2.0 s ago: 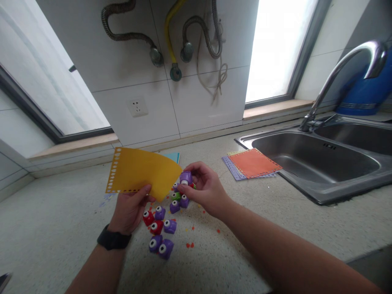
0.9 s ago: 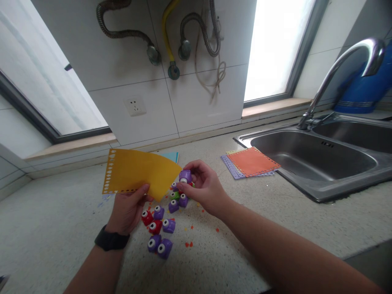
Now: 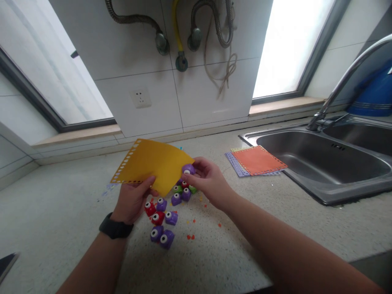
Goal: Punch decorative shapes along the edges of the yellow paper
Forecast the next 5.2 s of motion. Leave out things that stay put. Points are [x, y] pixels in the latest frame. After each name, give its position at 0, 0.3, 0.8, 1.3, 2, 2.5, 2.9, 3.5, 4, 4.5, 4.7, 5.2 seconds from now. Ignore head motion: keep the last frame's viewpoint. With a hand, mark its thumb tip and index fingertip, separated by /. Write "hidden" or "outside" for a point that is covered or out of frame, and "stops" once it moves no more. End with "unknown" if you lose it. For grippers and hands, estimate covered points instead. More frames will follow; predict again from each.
purple craft punch: [188, 171] [183, 173] [174, 185] [172, 188] [171, 189] stops
left hand: [156, 177]/[152, 169] [155, 176]/[157, 170] [160, 179]/[162, 168] [163, 179]/[165, 174] [162, 178]/[165, 170] stops
right hand: [181, 176]/[187, 168] [180, 174]/[180, 177] [171, 183]/[172, 187] [169, 185]/[172, 191] [168, 188]/[172, 192] [166, 191]/[170, 192] [167, 191]/[171, 193] [167, 191]/[173, 194] stops

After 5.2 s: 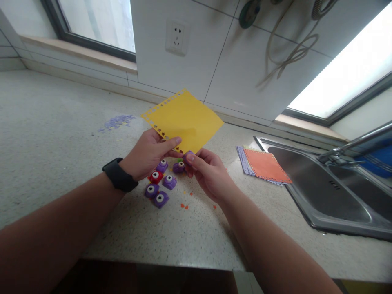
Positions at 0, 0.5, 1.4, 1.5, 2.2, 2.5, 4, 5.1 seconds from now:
yellow paper sheet: [183, 122] [182, 122] [183, 122] [183, 122] [180, 122] [179, 121] [188, 137] [195, 134]
purple craft punch: [189, 157] [189, 156] [189, 157] [189, 157] [193, 156] [204, 151] [189, 184] [189, 184]
left hand: [184, 139]/[186, 132] [184, 139]/[186, 131] [183, 140]/[186, 130] [184, 141]/[187, 131] [182, 139]/[185, 130] [178, 137]/[180, 128] [173, 138]/[177, 138] [173, 141]/[171, 150]
right hand: [186, 155]/[189, 161] [187, 153]/[191, 161] [187, 154]/[190, 161] [187, 154]/[190, 161] [193, 151]/[195, 158] [206, 145]/[205, 153] [208, 144]/[205, 148] [213, 140]/[209, 146]

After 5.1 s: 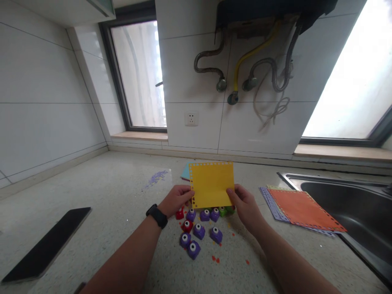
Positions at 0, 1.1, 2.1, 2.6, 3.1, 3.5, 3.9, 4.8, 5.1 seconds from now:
yellow paper sheet: [212, 185] [212, 183] [212, 184] [205, 182] [192, 170] [192, 170] [193, 169] [191, 181] [190, 180]
purple craft punch: [205, 215] [205, 215] [205, 215] [205, 215] [205, 215] [205, 215] [208, 205] [242, 185] [238, 188]
left hand: [196, 193]/[195, 200] [193, 190]/[195, 201] [194, 190]/[195, 202] [196, 191]/[198, 193] [191, 184]/[190, 185] [192, 185]/[192, 184] [193, 187]/[193, 185] [197, 193]/[196, 191] [196, 193]/[195, 191]
right hand: [227, 189]/[226, 193] [227, 189]/[226, 191] [226, 189]/[227, 192] [228, 188]/[227, 186] [221, 199]/[220, 202] [205, 214]/[203, 209] [209, 209]/[212, 205] [238, 194]/[248, 180] [235, 196]/[243, 186]

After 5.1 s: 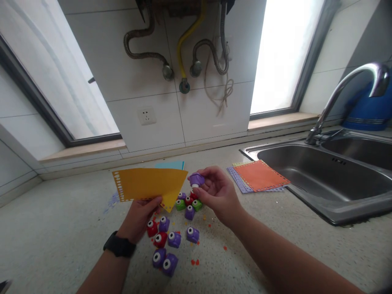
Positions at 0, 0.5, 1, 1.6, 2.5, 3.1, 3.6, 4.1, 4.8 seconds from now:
yellow paper sheet: [153, 185] [154, 186] [159, 181] [168, 177] stops
purple craft punch: [196, 180] [195, 181] [189, 188] [179, 202] [174, 210] stops
left hand: [162, 198]/[162, 196] [164, 199]/[163, 199] [164, 200]/[164, 202] [168, 200]/[170, 199] [169, 202]/[171, 196] stops
right hand: [194, 191]/[202, 176] [193, 191]/[202, 178] [186, 193]/[189, 181] [178, 200]/[177, 199] [172, 206]/[173, 210] stops

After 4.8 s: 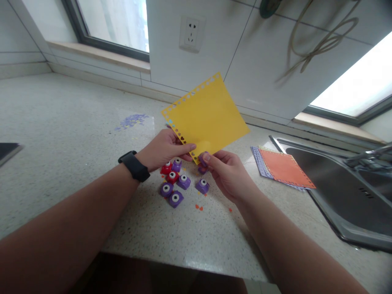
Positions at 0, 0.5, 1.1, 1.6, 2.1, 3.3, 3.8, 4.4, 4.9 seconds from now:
yellow paper sheet: [206, 117] [203, 113] [204, 121] [198, 167] [182, 129] stops
purple craft punch: [203, 158] [209, 155] [232, 146] [231, 146] hidden [193, 176] stops
left hand: [199, 149]/[200, 145] [198, 146]/[199, 142] [189, 140]/[186, 147] [170, 165]/[178, 158] [164, 139]/[162, 152] [164, 137]/[162, 150] [163, 134]/[165, 146] stops
right hand: [203, 154]/[199, 157] [209, 150]/[205, 154] [235, 139]/[229, 142] [232, 141]/[227, 144] [224, 145]/[225, 144] [197, 167]/[191, 166] [211, 152]/[207, 151] [210, 153]/[206, 153] [209, 155]/[205, 149]

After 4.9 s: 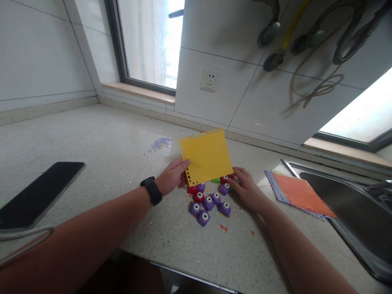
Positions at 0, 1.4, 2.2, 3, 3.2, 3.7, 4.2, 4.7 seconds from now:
yellow paper sheet: [206, 157] [207, 158] [208, 160] [199, 151] [198, 151] [201, 151] [198, 151] [195, 155]
red craft punch: [232, 176] [232, 176] [232, 176] [232, 176] [232, 176] [232, 177] [253, 170] [258, 173]
left hand: [193, 160]/[194, 168] [194, 161]/[194, 170] [193, 162]/[194, 171] [192, 161]/[191, 160] [193, 162]/[192, 161] [197, 170]/[197, 167] [199, 174]/[197, 175] [198, 176]/[192, 180]
right hand: [229, 179]/[224, 173] [227, 179]/[224, 176] [228, 179]/[224, 177] [227, 180]/[223, 179] [228, 184]/[222, 179] [235, 174]/[234, 176] [255, 176]/[255, 166] [256, 183]/[267, 167]

